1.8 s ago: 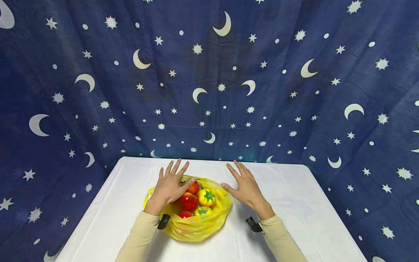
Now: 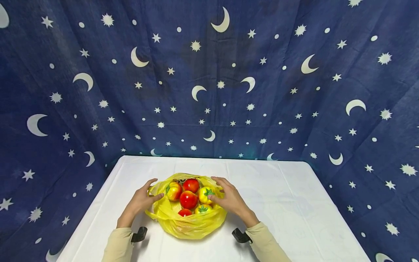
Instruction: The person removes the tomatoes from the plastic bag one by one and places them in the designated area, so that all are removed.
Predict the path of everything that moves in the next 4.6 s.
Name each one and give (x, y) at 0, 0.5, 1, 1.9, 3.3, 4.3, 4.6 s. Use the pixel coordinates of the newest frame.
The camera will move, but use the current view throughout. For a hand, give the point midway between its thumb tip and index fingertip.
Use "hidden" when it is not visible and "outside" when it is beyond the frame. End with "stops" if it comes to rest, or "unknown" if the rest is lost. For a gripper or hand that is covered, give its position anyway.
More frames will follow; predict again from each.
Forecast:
yellow-red tomato with green stem: (206, 195) (206, 195) (207, 195) (206, 195) (211, 186) (232, 174) (236, 171)
right hand: (211, 188) (208, 191) (206, 193) (205, 194) (210, 185) (232, 173) (236, 171)

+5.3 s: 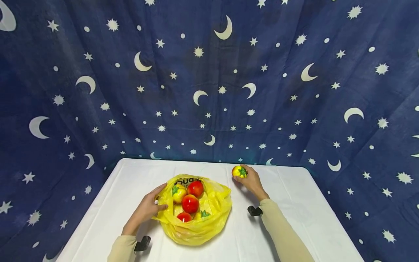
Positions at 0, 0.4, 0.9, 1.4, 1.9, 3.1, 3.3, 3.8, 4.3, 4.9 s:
right hand: (240, 171) (239, 170) (239, 171) (240, 171) (240, 170) (230, 180) (225, 184) (214, 191) (207, 201) (200, 212)

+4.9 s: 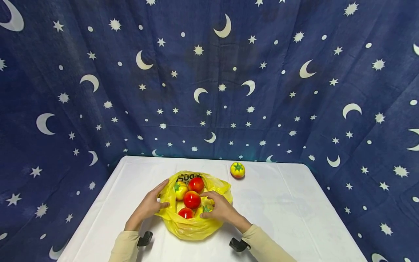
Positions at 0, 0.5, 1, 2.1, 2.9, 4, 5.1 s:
yellow-red tomato with green stem: (205, 211) (204, 214) (205, 217) (209, 205) (223, 190) (245, 176) (257, 169)
right hand: (200, 207) (200, 215) (202, 219) (205, 208) (221, 192) (244, 175) (258, 166)

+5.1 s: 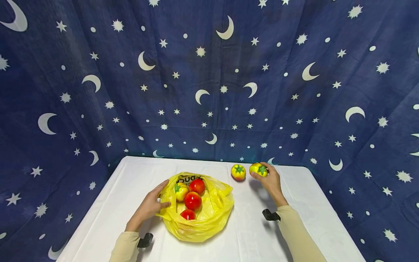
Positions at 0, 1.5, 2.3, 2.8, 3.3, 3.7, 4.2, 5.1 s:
right hand: (259, 169) (258, 171) (257, 171) (258, 165) (255, 162) (252, 163) (244, 171) (219, 189)

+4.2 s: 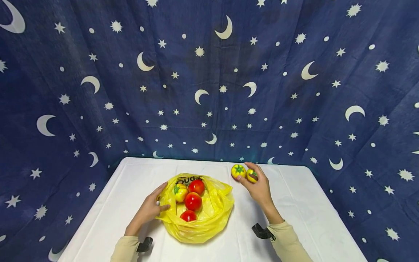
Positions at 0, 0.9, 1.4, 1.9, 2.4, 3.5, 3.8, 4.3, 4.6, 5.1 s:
red tomato: (193, 202) (193, 202) (193, 202) (193, 202) (193, 202) (194, 201) (197, 199) (201, 193) (205, 188) (214, 183)
right hand: (243, 171) (219, 189) (211, 194) (204, 196) (198, 198) (197, 201) (199, 198) (203, 192) (207, 186) (214, 182)

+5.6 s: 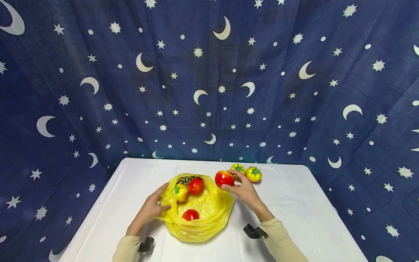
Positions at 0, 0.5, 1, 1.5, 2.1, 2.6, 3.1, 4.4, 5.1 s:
red tomato: (225, 180) (235, 178) (246, 176) (255, 174) (264, 175) (270, 176) (271, 176) (271, 174) (269, 173)
right hand: (226, 180) (236, 178) (247, 174) (256, 174) (265, 174) (272, 176) stops

